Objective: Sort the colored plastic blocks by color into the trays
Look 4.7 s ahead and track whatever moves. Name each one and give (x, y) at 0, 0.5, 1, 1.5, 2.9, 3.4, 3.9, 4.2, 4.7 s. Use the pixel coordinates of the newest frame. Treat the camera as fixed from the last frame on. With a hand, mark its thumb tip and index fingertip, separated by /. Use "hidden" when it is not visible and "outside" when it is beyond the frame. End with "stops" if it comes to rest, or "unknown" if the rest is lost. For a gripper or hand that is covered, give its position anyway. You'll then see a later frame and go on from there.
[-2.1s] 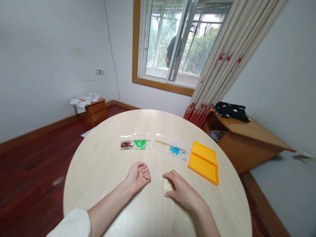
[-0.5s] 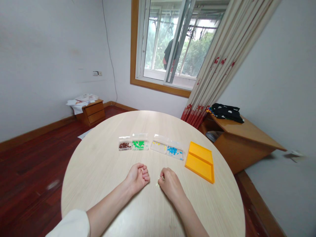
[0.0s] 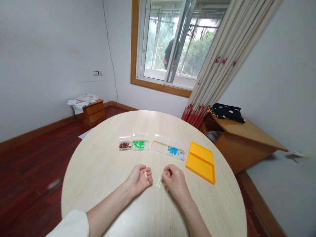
small cream plastic blocks: (160, 183) (148, 175) (140, 169) (140, 170) hidden (142, 174) (146, 175) (151, 180) (148, 177)
left hand: (148, 167)/(148, 168) (148, 166)/(150, 168) (144, 164)/(140, 167) (145, 164)/(140, 167) (146, 165)/(140, 170) (146, 165)/(141, 169) (147, 166)/(150, 169) (152, 167)/(161, 174) (144, 163)/(138, 169)
right hand: (167, 173)/(163, 174) (166, 169)/(162, 168) (159, 184)/(155, 178) (161, 183)/(156, 185) (166, 194)/(161, 185) (163, 185)/(157, 188) (167, 180)/(163, 182) (162, 176)/(160, 179) (164, 183)/(161, 183)

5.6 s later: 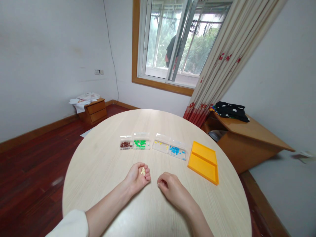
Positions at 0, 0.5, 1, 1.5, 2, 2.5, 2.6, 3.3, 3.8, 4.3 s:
small cream plastic blocks: (143, 172) (151, 177) (142, 171) (144, 173) (150, 176) (158, 165) (160, 163) (194, 158) (201, 165) (201, 165)
left hand: (146, 164)/(144, 167) (151, 167)/(158, 170) (146, 165)/(143, 167) (146, 166)/(147, 166) (151, 166)/(158, 169) unknown
right hand: (162, 182)/(158, 185) (164, 172)/(160, 171) (161, 181)/(156, 181) (164, 175)/(160, 177) (162, 172)/(157, 171) (171, 179)/(165, 179) (171, 188)/(165, 188) (174, 226)/(164, 219) stops

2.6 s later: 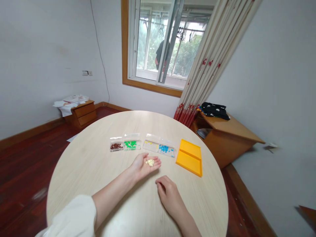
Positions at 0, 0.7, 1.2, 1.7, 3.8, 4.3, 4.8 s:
small cream plastic blocks: (150, 162) (182, 155) (188, 161) stops
clear box of brown blocks: (117, 146) (117, 146) (117, 146) (117, 146) (108, 144) (103, 144) (103, 144)
left hand: (150, 155)/(157, 156) (179, 144)/(188, 150) (185, 140)/(190, 146) (176, 153)/(168, 157) (109, 147)/(111, 149) (124, 136)/(126, 129) (130, 145)/(134, 142)
right hand: (160, 183)/(154, 185) (163, 218)/(153, 213) stops

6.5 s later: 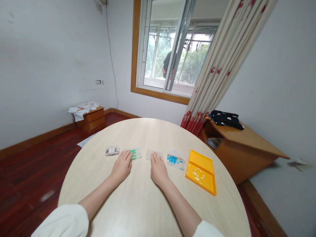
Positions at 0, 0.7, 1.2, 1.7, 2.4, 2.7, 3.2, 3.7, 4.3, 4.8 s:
clear box with a few yellow blocks: (154, 156) (147, 154) stops
yellow hinged plastic case: (201, 171) (201, 171) (201, 171) (198, 170) (202, 171) (202, 181) (202, 181) (197, 178) (197, 185) (161, 191)
left hand: (130, 160)/(133, 154) (145, 163)/(146, 153) (146, 163)/(148, 154) (146, 163)/(147, 154) (145, 161)/(145, 154) (144, 161)/(145, 154) (144, 161)/(145, 154) (144, 161)/(145, 154) (144, 161)/(145, 156) (145, 168)/(147, 163)
right hand: (154, 167)/(152, 154) (182, 162)/(178, 153) (177, 171)/(174, 160) (203, 163)/(204, 157) (216, 174)/(215, 167) (219, 183)/(214, 178) (219, 185)/(208, 178) (203, 182)/(202, 170) (195, 194)/(194, 176) (171, 182)/(169, 167)

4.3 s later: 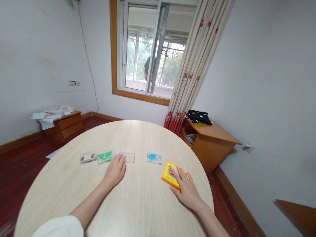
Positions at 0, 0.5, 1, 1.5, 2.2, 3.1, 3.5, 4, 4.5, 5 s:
clear box of green blocks: (106, 157) (106, 157) (106, 157) (106, 157) (106, 157) (106, 157) (106, 157) (106, 157) (109, 156) (145, 154)
clear box with a few yellow blocks: (127, 157) (127, 157) (127, 157) (127, 157) (126, 157) (142, 182) (141, 182) (145, 166) (143, 163) (143, 163)
clear box of blue blocks: (155, 159) (155, 159) (154, 159) (143, 183) (140, 187) (140, 187) (140, 187) (144, 171) (143, 167) (143, 167)
yellow hinged plastic case: (174, 176) (142, 188) (140, 188) (140, 190) (140, 190) (140, 190) (140, 190) (144, 172) (142, 168) (142, 168)
left hand: (125, 163)/(126, 158) (125, 169)/(128, 164) (133, 205)/(135, 172) (131, 205)/(132, 167) (130, 207)/(135, 173) (128, 202)/(130, 169) (125, 203)/(127, 169) (119, 172)/(118, 159) (107, 160)/(113, 149) (143, 159)/(149, 147)
right hand: (173, 185)/(172, 169) (150, 178)/(149, 164) (156, 166)/(156, 153) (146, 192)/(146, 173) (132, 166)/(131, 148) (150, 192)/(143, 171) (149, 205)/(153, 166) (151, 180)/(154, 154) (153, 178)/(162, 154) (155, 175)/(164, 154)

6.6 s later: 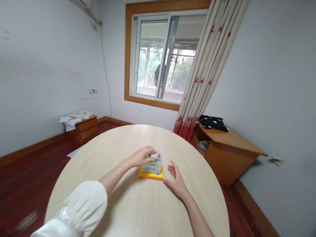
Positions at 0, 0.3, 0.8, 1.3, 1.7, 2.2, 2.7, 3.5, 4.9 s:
clear box of brown blocks: (154, 157) (154, 156) (160, 154) (177, 147) (178, 146) (178, 146) (178, 146) (178, 146) (136, 170)
clear box of green blocks: (153, 163) (153, 163) (159, 159) (176, 152) stops
clear box with a few yellow blocks: (152, 167) (152, 167) (158, 164) (175, 156) stops
clear box of blue blocks: (152, 170) (152, 170) (158, 168) (174, 159) stops
yellow hinged plastic case: (151, 172) (151, 172) (158, 170) (175, 161) stops
left hand: (155, 160)/(158, 154) (146, 162)/(147, 147) (148, 175)/(149, 165) (164, 158)/(166, 155) (158, 157)/(159, 156) (124, 192)/(126, 177) unknown
right hand: (165, 178)/(171, 161) (163, 180)/(168, 162) (165, 177)/(165, 166) (181, 170)/(182, 161) (188, 167)/(186, 162) (148, 189)/(148, 174) (143, 196)/(144, 180) (186, 168)/(183, 177) (135, 173)/(133, 166)

